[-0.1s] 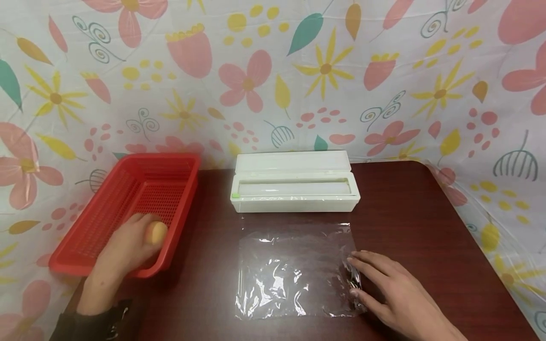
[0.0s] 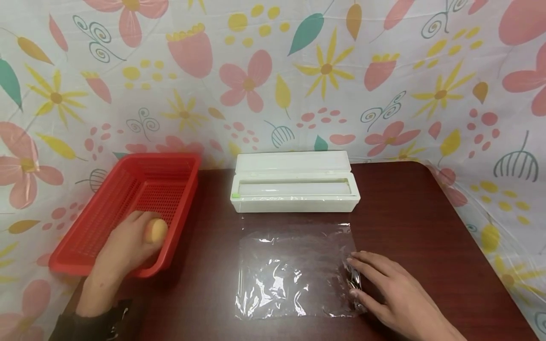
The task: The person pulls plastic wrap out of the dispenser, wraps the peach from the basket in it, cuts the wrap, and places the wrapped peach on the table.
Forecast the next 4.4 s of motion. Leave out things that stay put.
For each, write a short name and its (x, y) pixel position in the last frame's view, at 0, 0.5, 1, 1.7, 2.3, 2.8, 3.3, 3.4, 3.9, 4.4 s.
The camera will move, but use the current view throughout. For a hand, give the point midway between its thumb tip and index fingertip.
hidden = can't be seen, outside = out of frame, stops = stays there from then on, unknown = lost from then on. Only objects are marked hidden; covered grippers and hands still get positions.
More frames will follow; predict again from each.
yellow-pink peach: (155, 231) (153, 220) (169, 221) (221, 235) (252, 247) (279, 258) (297, 270) stops
left hand: (171, 228) (169, 219) (184, 218) (233, 232) (265, 247) (292, 260) (311, 273) stops
right hand: (358, 277) (357, 277) (357, 278) (354, 280) (349, 283) (343, 286) (337, 286) (336, 286) (326, 298) (323, 307)

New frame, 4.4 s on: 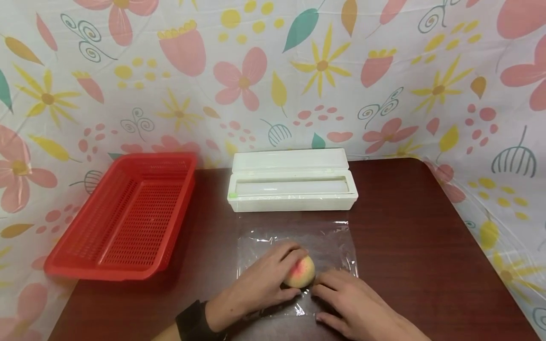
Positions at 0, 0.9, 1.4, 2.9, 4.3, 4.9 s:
clear plastic wrap sheet: (296, 266) (297, 264) (297, 264) (297, 251) (297, 247) (296, 244)
left hand: (312, 272) (313, 272) (313, 272) (310, 287) (310, 274) (307, 267)
right hand: (321, 306) (322, 319) (326, 307) (322, 288) (321, 283) (311, 276)

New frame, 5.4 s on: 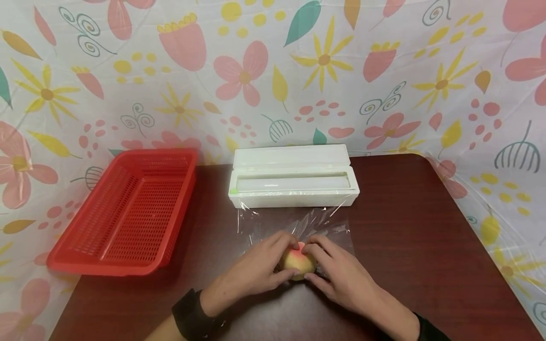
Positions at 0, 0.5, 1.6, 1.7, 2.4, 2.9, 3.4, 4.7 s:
yellow-pink peach: (299, 260) (299, 260) (298, 259) (298, 259) (299, 254) (300, 252) (298, 251) (296, 244)
clear plastic wrap sheet: (297, 240) (297, 238) (296, 238) (296, 238) (297, 234) (297, 232) (297, 231) (297, 226)
left hand: (307, 262) (306, 260) (304, 254) (303, 254) (306, 265) (305, 262) (305, 259) (302, 247)
right hand: (312, 266) (311, 264) (310, 255) (310, 255) (309, 248) (309, 245) (309, 242) (320, 231)

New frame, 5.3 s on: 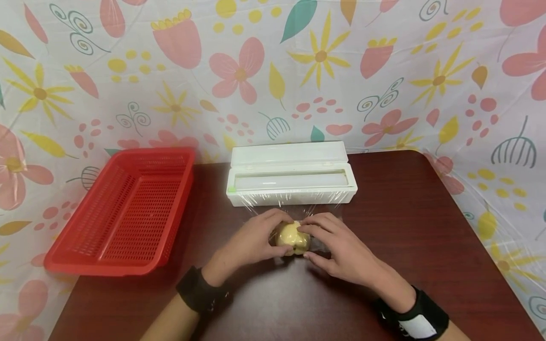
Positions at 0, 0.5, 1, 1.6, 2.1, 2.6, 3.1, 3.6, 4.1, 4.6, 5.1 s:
yellow-pink peach: (293, 238) (292, 236) (292, 234) (292, 230) stops
left hand: (300, 237) (299, 232) (299, 230) (299, 224) (295, 219) stops
right hand: (311, 243) (321, 240) (322, 237) (309, 235) (302, 230) stops

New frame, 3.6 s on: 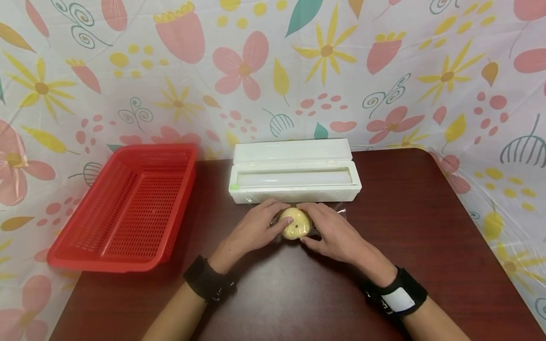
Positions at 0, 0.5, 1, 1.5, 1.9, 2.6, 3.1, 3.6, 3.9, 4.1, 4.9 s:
left hand: (299, 213) (300, 214) (300, 214) (299, 216) (299, 218) (299, 218) (304, 222) (307, 234) (305, 233) stops

